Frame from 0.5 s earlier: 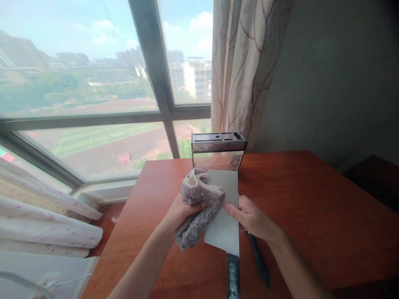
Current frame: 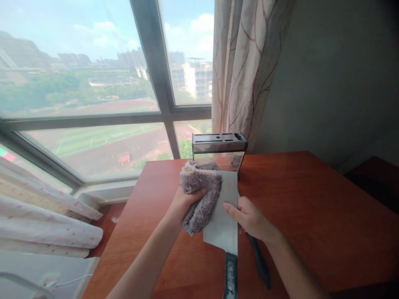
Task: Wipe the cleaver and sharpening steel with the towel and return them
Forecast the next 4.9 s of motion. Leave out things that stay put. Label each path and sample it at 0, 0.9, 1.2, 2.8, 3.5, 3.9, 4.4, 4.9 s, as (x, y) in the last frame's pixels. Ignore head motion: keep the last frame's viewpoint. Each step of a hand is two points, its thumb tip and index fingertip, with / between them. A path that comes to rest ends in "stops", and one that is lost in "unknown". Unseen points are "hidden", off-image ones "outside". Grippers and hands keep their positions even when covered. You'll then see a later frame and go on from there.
cleaver with dark handle: (224, 224) (236, 193) (229, 209) (217, 187) (237, 94) (235, 100) (226, 107) (205, 134)
gray fluffy towel: (201, 194) (206, 226) (193, 207) hidden (197, 211) (194, 212) (194, 212) (190, 214)
left hand: (208, 190)/(205, 176) (211, 220)/(208, 204) (195, 196)/(202, 199) unknown
right hand: (223, 204)/(230, 218) (245, 177)/(242, 186) (232, 188)/(229, 197) (265, 186)/(255, 184) (274, 32)/(278, 36) (263, 40)/(269, 41) (237, 54)/(240, 59) (189, 109)/(194, 104)

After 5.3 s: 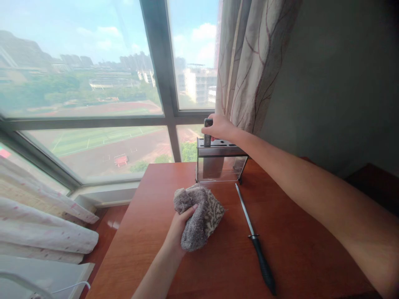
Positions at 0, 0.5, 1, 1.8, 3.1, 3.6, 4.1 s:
gray fluffy towel: (199, 216) (200, 216) (206, 214) (205, 215) hidden (211, 215) (189, 201)
sharpening steel with black handle: (254, 237) (254, 237) (254, 237) (261, 235) (217, 223) (214, 227) (223, 251)
left hand: (200, 206)/(198, 200) (200, 206)/(199, 201) (205, 206)/(205, 203) (205, 207)/(205, 203) unknown
right hand: (202, 132)/(206, 128) (211, 132)/(214, 123) (259, 230)/(265, 241) (264, 247)/(269, 257) (234, 233)/(230, 243) (223, 241)/(219, 254) (242, 257)/(234, 284)

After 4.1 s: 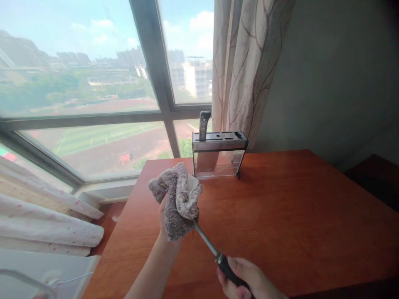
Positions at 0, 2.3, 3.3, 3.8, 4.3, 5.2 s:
gray fluffy towel: (178, 198) (187, 202) hidden hidden (185, 197) (203, 202)
sharpening steel with black handle: (212, 248) (238, 211) (210, 230) (208, 220) (209, 221) (210, 224)
left hand: (176, 186)/(181, 191) (187, 187)/(195, 191) unknown
right hand: (229, 255)/(221, 282) (259, 213)/(249, 205) (218, 235)/(216, 248) (217, 230)/(213, 234) (221, 233)/(219, 241) (216, 239)/(211, 240)

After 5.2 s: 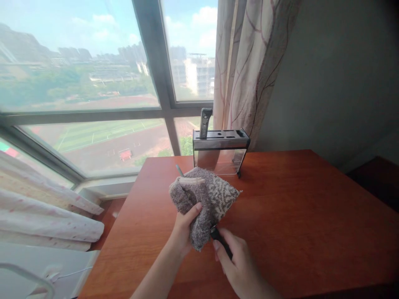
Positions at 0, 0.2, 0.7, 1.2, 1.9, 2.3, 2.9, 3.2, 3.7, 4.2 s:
gray fluffy towel: (203, 202) (204, 203) (199, 203) (172, 190) (172, 188) (178, 190) (193, 200) (202, 205) (215, 216) (222, 212)
sharpening steel with black handle: (209, 224) (210, 222) (211, 218) (209, 230) (219, 228) (225, 220) (206, 225) (209, 217) (209, 233) (216, 233)
left hand: (202, 205)/(202, 197) (201, 205)/(205, 201) (198, 201)/(195, 195) (172, 185)/(169, 181) (172, 186)/(173, 184) (178, 195)/(172, 186) unknown
right hand: (215, 240)/(210, 242) (216, 236)/(211, 236) (222, 236)/(215, 226) (225, 252)/(216, 239) (237, 244)/(228, 240) (247, 238)/(238, 227) (219, 238)/(210, 242) (218, 234)/(214, 222) (226, 212)/(216, 211) (235, 212)/(223, 212)

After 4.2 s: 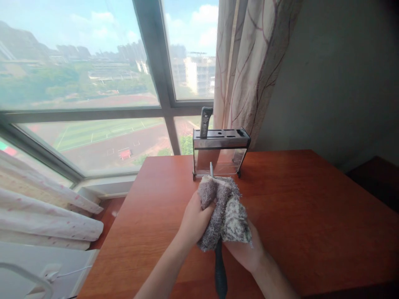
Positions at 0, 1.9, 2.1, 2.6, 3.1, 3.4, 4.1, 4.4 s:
gray fluffy towel: (223, 212) (227, 243) (219, 233) (239, 221) (250, 202) (256, 190) (256, 187) (249, 194)
sharpening steel with black handle: (218, 233) (210, 206) (204, 201) (208, 200) (205, 194) (217, 199) (231, 208) (236, 213)
left hand: (215, 199)/(214, 189) (189, 168)/(188, 170) (181, 167)/(181, 168) (164, 168)/(164, 169) (155, 184)/(153, 186) (178, 207)/(178, 204) (209, 227)/(213, 244) (218, 230)/(223, 243)
right hand: (236, 212)/(225, 211) (239, 246)/(234, 224) (227, 244)/(216, 213) (249, 217)/(246, 218) unknown

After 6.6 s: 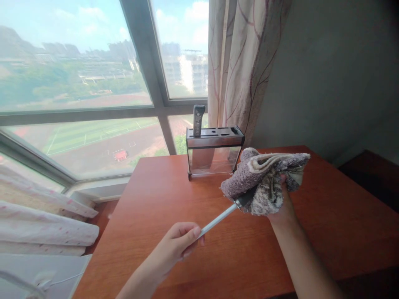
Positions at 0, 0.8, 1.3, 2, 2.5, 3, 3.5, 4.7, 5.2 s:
gray fluffy towel: (262, 180) (257, 176) (261, 177) (247, 194) (245, 186) (250, 189) (249, 190) hidden (241, 184)
sharpening steel with black handle: (229, 210) (227, 208) (231, 213) (233, 219) (230, 211) (235, 215) (234, 214) (236, 227) (234, 206)
left hand: (201, 227)/(202, 248) (203, 234)/(204, 242) (208, 237)/(211, 259) (217, 242)/(226, 255) (212, 243)/(215, 255) (216, 243)/(222, 254) (213, 234)/(217, 258) (222, 239)/(227, 264) (219, 230)/(222, 247)
right hand: (277, 172)/(264, 165) (272, 168)/(268, 159) (282, 170)/(262, 163) (260, 185)/(245, 180) (255, 178)/(250, 171) (268, 178)/(246, 176) (265, 186)/(248, 184) unknown

